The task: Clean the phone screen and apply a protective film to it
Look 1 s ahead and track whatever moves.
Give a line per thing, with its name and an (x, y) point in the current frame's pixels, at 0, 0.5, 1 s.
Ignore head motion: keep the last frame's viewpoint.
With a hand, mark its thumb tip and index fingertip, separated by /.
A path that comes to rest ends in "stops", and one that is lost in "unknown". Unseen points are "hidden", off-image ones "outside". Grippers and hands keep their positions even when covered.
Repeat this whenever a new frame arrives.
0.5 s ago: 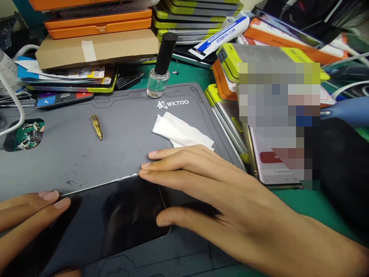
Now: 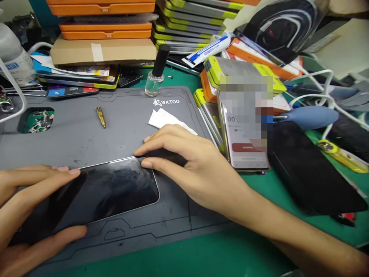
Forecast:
black smartphone: (92, 197) (101, 194) (102, 194)
right hand: (143, 158)/(135, 159) (136, 156)/(128, 152) (134, 192)/(122, 153)

